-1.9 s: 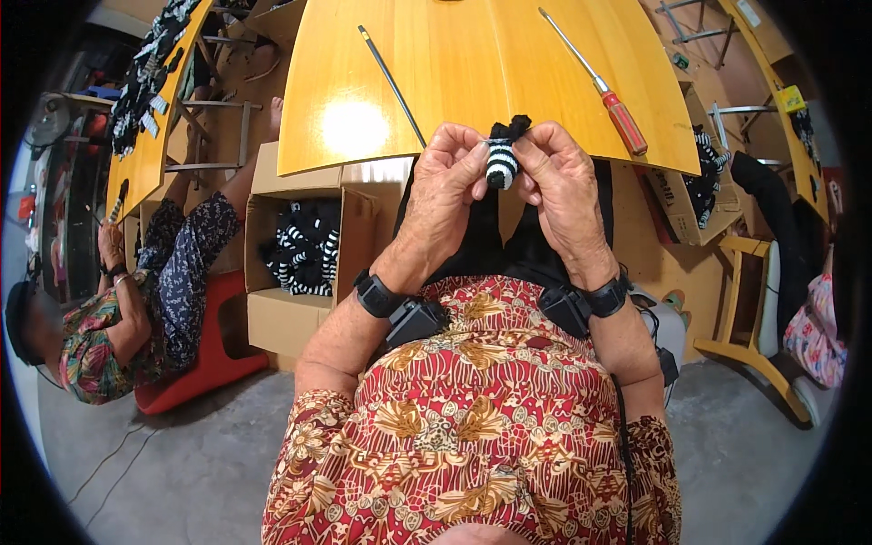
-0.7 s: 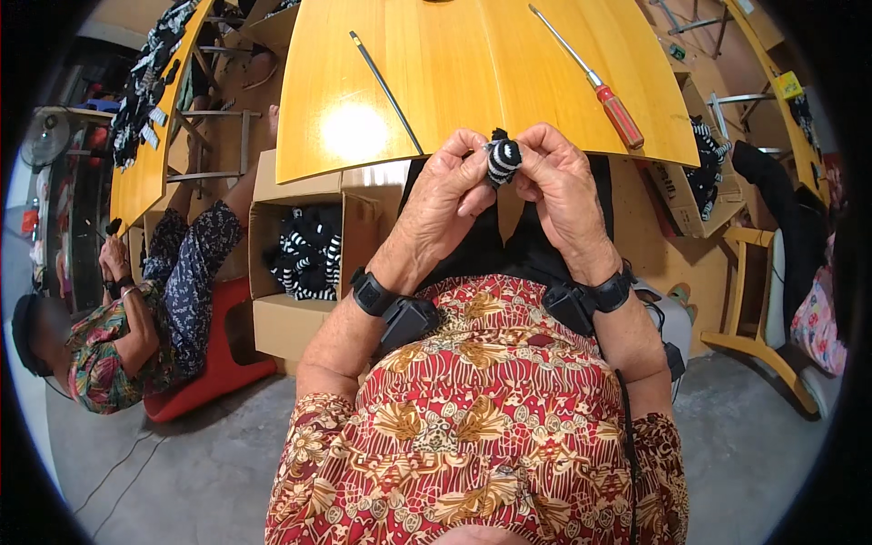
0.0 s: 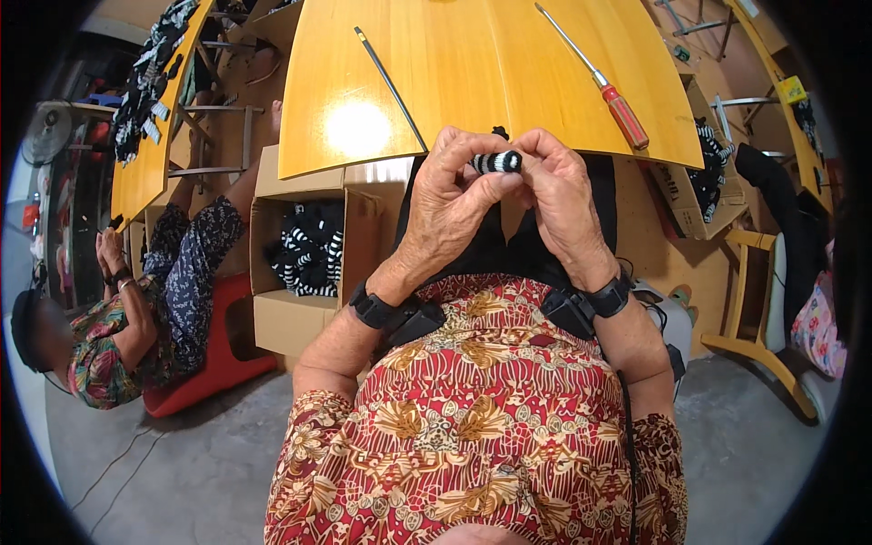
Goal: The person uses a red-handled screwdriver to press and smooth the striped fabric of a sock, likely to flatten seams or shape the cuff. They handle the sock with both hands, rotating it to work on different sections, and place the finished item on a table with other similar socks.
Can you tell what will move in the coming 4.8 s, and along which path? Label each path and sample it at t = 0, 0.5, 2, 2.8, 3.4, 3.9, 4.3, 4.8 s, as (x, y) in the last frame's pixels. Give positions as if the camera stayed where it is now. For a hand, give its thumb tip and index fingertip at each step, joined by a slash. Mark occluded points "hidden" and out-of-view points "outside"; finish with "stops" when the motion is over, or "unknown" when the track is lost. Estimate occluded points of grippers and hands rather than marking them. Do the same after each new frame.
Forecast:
black and white striped sock: (496, 162) (487, 155) (440, 158) (412, 149) (420, 160) (497, 197) (437, 164) (437, 165)
red-handled screwdriver: (599, 80) (599, 80) (651, 131) (596, 229) (589, 240) (664, 159) (615, 199) (597, 218)
left hand: (516, 180)/(509, 152) (497, 168)/(497, 147) (454, 171)/(442, 155) (431, 162)/(411, 138) (440, 174)/(417, 144) (499, 220)/(496, 191) (437, 188)/(444, 161) (432, 182)/(449, 163)
right hand: (512, 147)/(512, 161) (510, 151)/(510, 164) (640, 173)/(629, 137) (642, 299)/(639, 239) (643, 302)/(632, 242) (665, 230)/(665, 170) (649, 252)/(648, 202) (649, 261)/(638, 216)

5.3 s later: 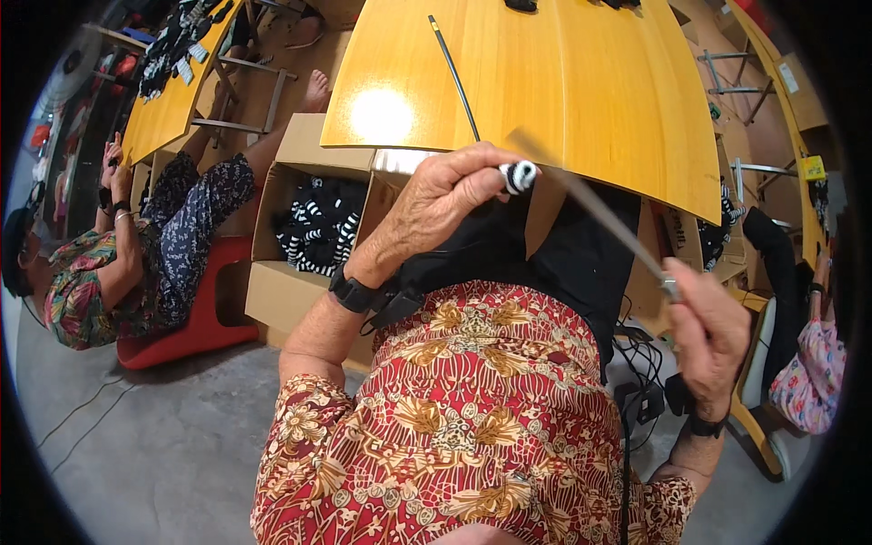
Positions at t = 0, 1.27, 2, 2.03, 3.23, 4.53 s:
black and white striped sock: (516, 177) (497, 193) (495, 183) (495, 183) (497, 217) (500, 164)
red-handled screwdriver: (636, 248) (634, 239) (630, 245) (630, 247) (622, 257) (634, 129)
left hand: (505, 182)/(527, 167) (487, 169)/(516, 196) (486, 182)/(511, 194) (486, 182)/(511, 194) (496, 195)/(511, 226) (480, 115)/(510, 119)
right hand: (674, 307)/(676, 264) (679, 295)/(673, 249) (685, 291)/(680, 245) (685, 290)/(679, 245) (676, 286)/(663, 249) (564, 226)/(565, 173)

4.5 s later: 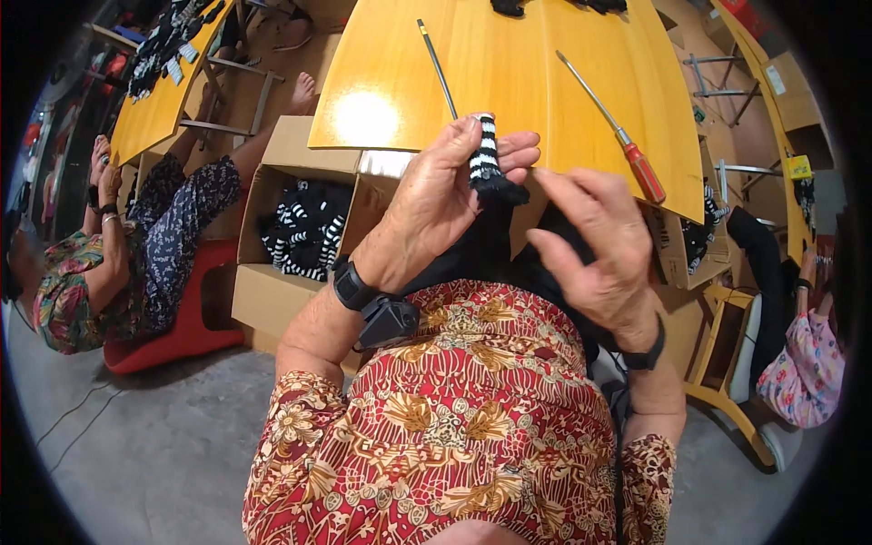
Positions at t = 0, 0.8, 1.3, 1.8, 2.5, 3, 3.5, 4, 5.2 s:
black and white striped sock: (488, 165) (517, 149) (538, 158) (538, 153) (533, 164) (489, 116) (488, 144) (492, 141) (513, 126)
red-handled screwdriver: (617, 131) (617, 131) (617, 131) (617, 131) (617, 131) (619, 137) (590, 232) (571, 247) (571, 224)
left hand: (470, 116)/(498, 121) (513, 150)/(508, 133) (521, 160)/(520, 148) (518, 153)/(515, 148) (510, 149)/(507, 146) (476, 107)/(476, 101) (479, 144)/(478, 139) (484, 136)/(482, 137) (517, 164)/(516, 164)
right hand: (550, 225)/(553, 173) (541, 159)/(546, 153) (549, 158)/(546, 147) (538, 166)/(542, 148) (559, 185)/(564, 165) (636, 182)/(641, 154) (609, 288)/(619, 246) (593, 298)/(600, 262) (594, 277)/(602, 240)

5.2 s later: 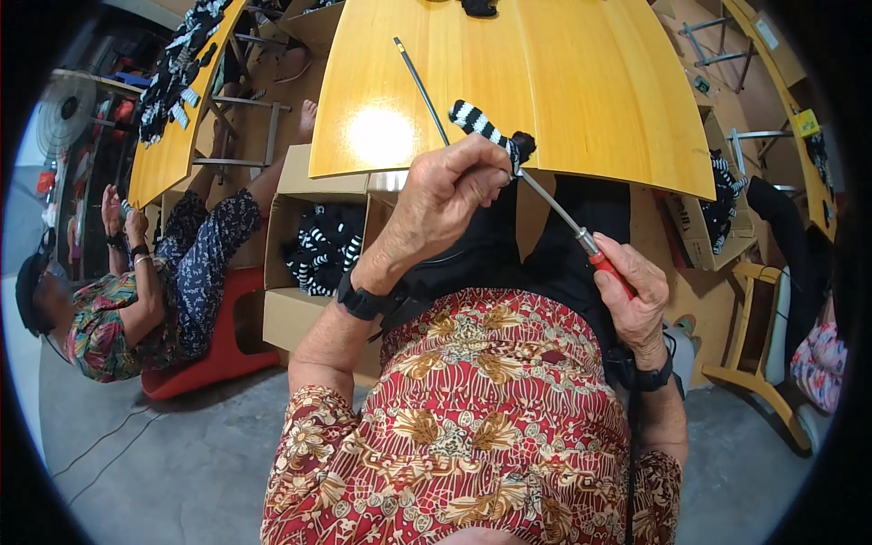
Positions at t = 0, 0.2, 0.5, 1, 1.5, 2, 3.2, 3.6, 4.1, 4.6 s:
black and white striped sock: (490, 134) (473, 129) (442, 134) (399, 53) (434, 80) (432, 75) (437, 82) (427, 73) (446, 80) (475, 95)
red-handled screwdriver: (570, 222) (556, 219) (546, 222) (526, 176) (535, 166) (545, 180) (542, 171) (545, 173) (559, 175) (569, 206)
left hand: (500, 171)/(499, 171) (497, 186)/(493, 174) (372, 86)/(432, 52) (395, 9)/(449, 13) (300, 44)/outside (412, 18)/(481, 71) (383, 8)/outside (377, 1)/outside outside (503, 42)/(548, 27)
right hand: (599, 274)/(602, 235) (584, 273)/(587, 232) (578, 278)/(581, 238) (565, 251)/(567, 201) (578, 228)/(567, 179) (583, 214)/(554, 180) (573, 235)/(571, 194) (585, 243)/(580, 201) (601, 240)/(590, 196) (583, 234)/(588, 190)

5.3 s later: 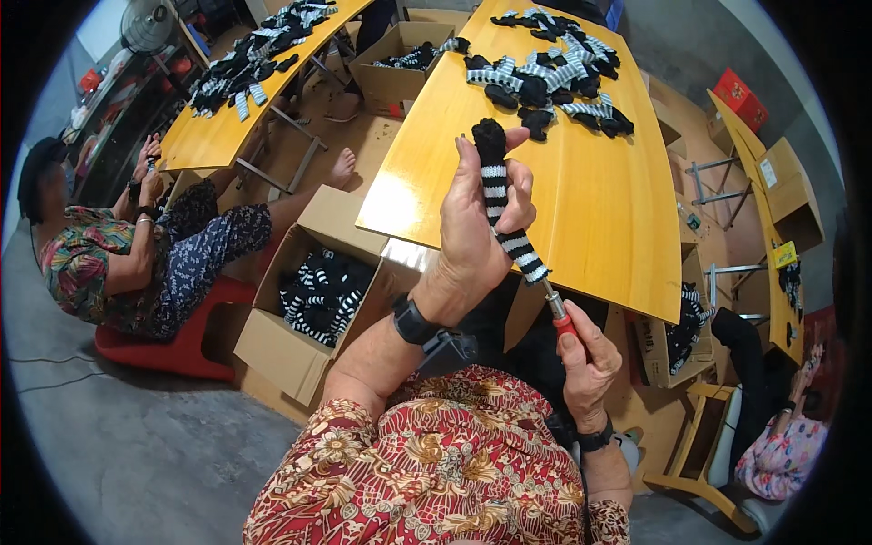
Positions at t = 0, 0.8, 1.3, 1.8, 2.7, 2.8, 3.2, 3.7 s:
black and white striped sock: (499, 202) (511, 198) (502, 172) (511, 160) (496, 207) (495, 209) (510, 214) (497, 213)
red-handled screwdriver: (548, 286) (546, 273) (541, 253) (544, 241) (550, 274) (549, 276) (559, 282) (547, 279)
left hand: (458, 141)/(520, 132) (484, 146)/(511, 141) (471, 121)/(488, 116) (511, 152)/(521, 172) (439, 134)/(480, 125) (436, 134)/(474, 127) (450, 136)/(506, 121) (458, 145)/(489, 146)
right hand: (566, 335)/(570, 305) (554, 304)/(561, 271) (554, 303)/(563, 272) (556, 290)/(563, 259) (571, 308)/(563, 279) (570, 314)/(563, 285) (572, 308)/(569, 279) (563, 316)/(565, 286)

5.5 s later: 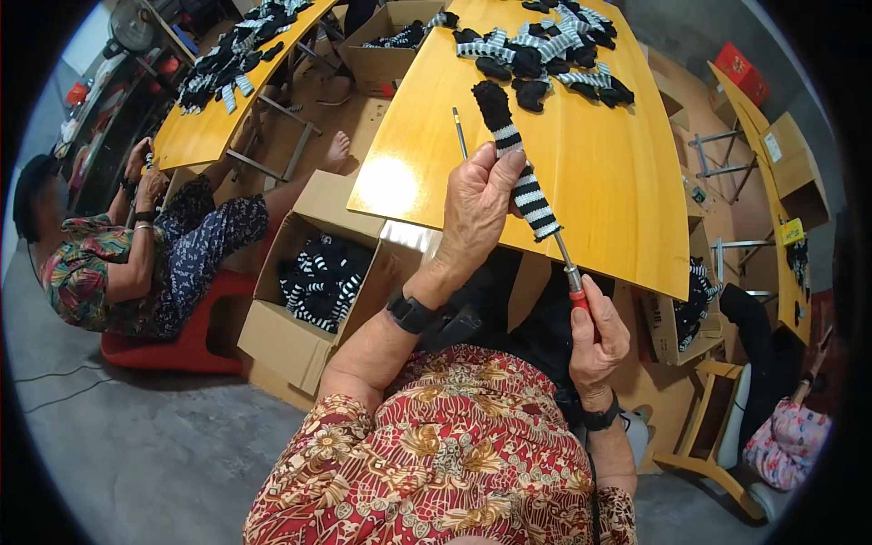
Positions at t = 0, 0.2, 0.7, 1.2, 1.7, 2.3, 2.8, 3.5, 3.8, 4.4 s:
black and white striped sock: (516, 161) (520, 157) (532, 209) (515, 203) (506, 215) (509, 208) (509, 198) (522, 178) (526, 175) (517, 173)
red-handled screwdriver: (564, 251) (567, 247) (591, 285) (567, 279) (563, 292) (557, 277) (552, 272) (563, 255) (566, 253) (570, 252)
left hand: (517, 152)/(528, 157) (524, 151)/(539, 160) (559, 227)/(526, 266) (534, 221)/(529, 253) (467, 146)/(500, 141) (479, 147)/(504, 151) (478, 144)/(495, 143) (517, 147)/(531, 146) (527, 158)/(540, 178) (514, 162)/(516, 201)
right hand: (579, 306)/(588, 276) (582, 304)/(592, 274) (599, 302)/(604, 272) (570, 298)/(581, 262) (571, 309)/(570, 279) (569, 304)/(575, 275) (565, 307)/(570, 277) (578, 307)/(585, 278) (577, 300)/(586, 270) (589, 300)/(594, 270)

